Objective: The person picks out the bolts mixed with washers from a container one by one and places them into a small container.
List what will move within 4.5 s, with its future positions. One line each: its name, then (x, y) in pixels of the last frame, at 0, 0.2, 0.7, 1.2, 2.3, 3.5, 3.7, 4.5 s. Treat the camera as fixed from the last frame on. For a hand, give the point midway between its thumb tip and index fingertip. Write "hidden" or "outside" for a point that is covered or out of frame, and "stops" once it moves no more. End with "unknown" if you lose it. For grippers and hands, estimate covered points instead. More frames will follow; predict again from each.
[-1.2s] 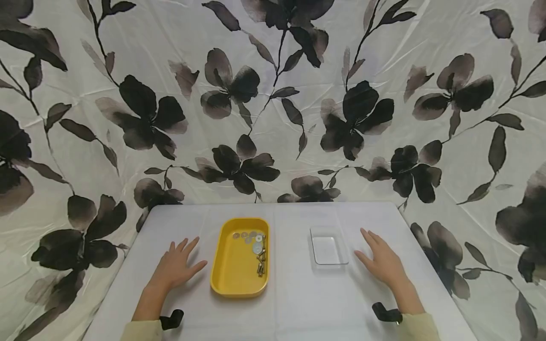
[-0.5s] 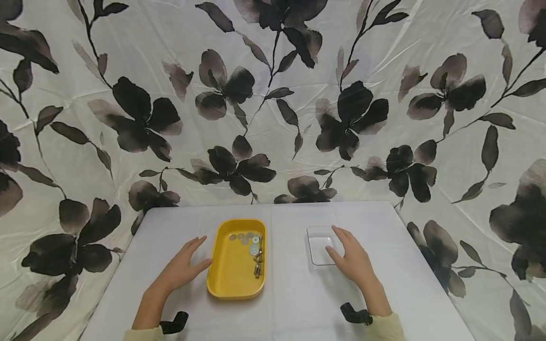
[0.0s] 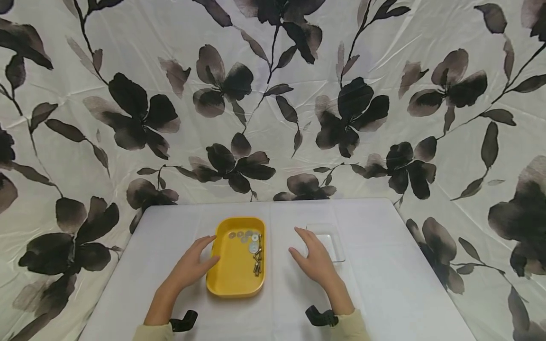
left hand: (212, 244) (216, 244) (225, 240) (239, 235) (252, 237) (250, 245) (250, 244) (245, 237)
right hand: (284, 237) (272, 243) (255, 258) stops

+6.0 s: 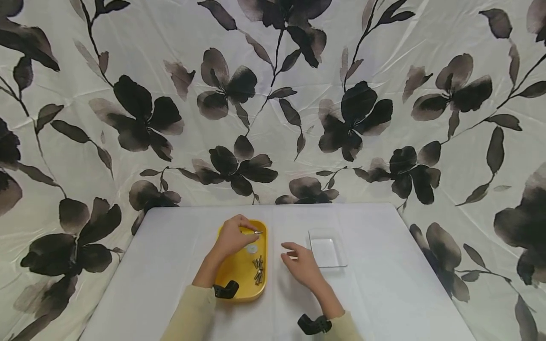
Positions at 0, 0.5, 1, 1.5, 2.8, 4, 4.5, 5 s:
small silver bolt: (258, 233) (273, 235) (276, 236) (294, 236) (313, 235) (304, 259) stops
left hand: (251, 234) (262, 235) (267, 235) (283, 236) (306, 235) (314, 235) (304, 237) (294, 233)
right hand: (273, 248) (317, 226) (339, 227) (335, 236) (327, 244) (327, 243) (327, 242) (309, 231)

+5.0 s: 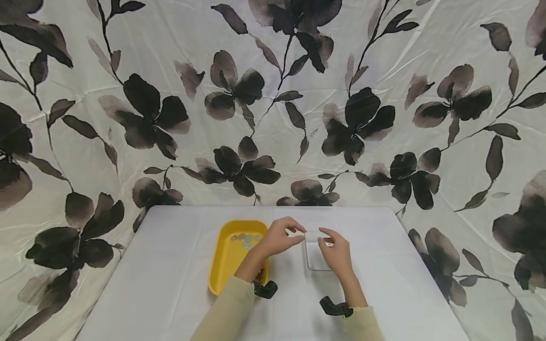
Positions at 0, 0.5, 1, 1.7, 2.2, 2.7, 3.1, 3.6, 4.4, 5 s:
small silver bolt: hidden hidden hidden hidden hidden (258, 252) (258, 251) (259, 244) (263, 242) (281, 236)
left hand: (296, 234) (270, 232) (254, 241) (258, 256) (251, 250) (251, 252) (250, 251) (250, 244) (254, 241) (272, 236)
right hand: (310, 233) (273, 248) (257, 265) (256, 264) (257, 265) (258, 265) (258, 264) (257, 265) (258, 262) (299, 241)

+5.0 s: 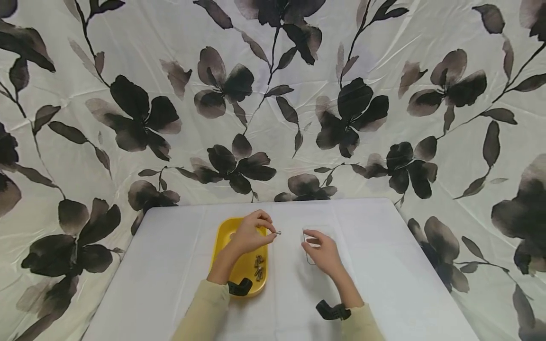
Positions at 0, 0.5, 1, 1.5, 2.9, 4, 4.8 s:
small silver bolt: (278, 233) (298, 230) (308, 232) (315, 237) (323, 242) stops
left hand: (268, 234) (288, 230) (298, 233) (305, 237) (304, 231) (251, 236) (248, 251)
right hand: (296, 237) (334, 228) (333, 237) (327, 242) (326, 243) (279, 239) (253, 261)

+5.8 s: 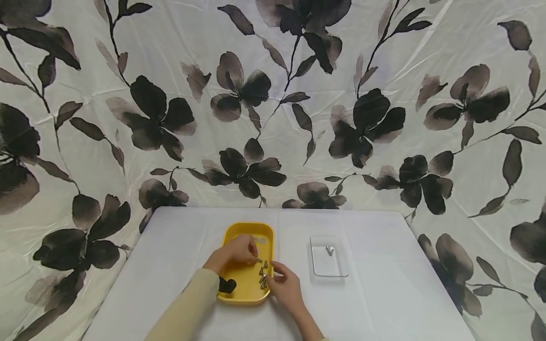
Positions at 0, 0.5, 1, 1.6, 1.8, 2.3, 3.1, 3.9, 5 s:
small silver bolt: (258, 260) (264, 252) (264, 249) (270, 247) (274, 245) (289, 243) (308, 246) (326, 245) (340, 243)
left hand: (250, 257) (252, 251) (253, 248) (257, 245) (260, 242) (274, 239) (292, 242) (307, 242) (321, 239)
right hand: (261, 266) (261, 267) (261, 267) (261, 267) (265, 263) (315, 243) (338, 246) (335, 252) (333, 252)

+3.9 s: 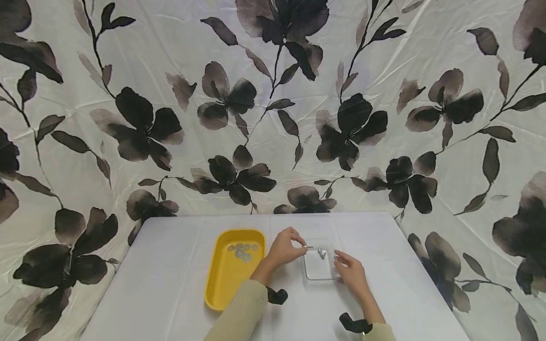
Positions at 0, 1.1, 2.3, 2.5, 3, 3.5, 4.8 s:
small silver bolt: (310, 247) (323, 245) (313, 273) stops
left hand: (298, 246) (312, 242) (310, 245) (301, 245) (283, 245) (261, 243) (255, 265)
right hand: (326, 255) (325, 255) (325, 256) (325, 255) (325, 255) (298, 246) (252, 273)

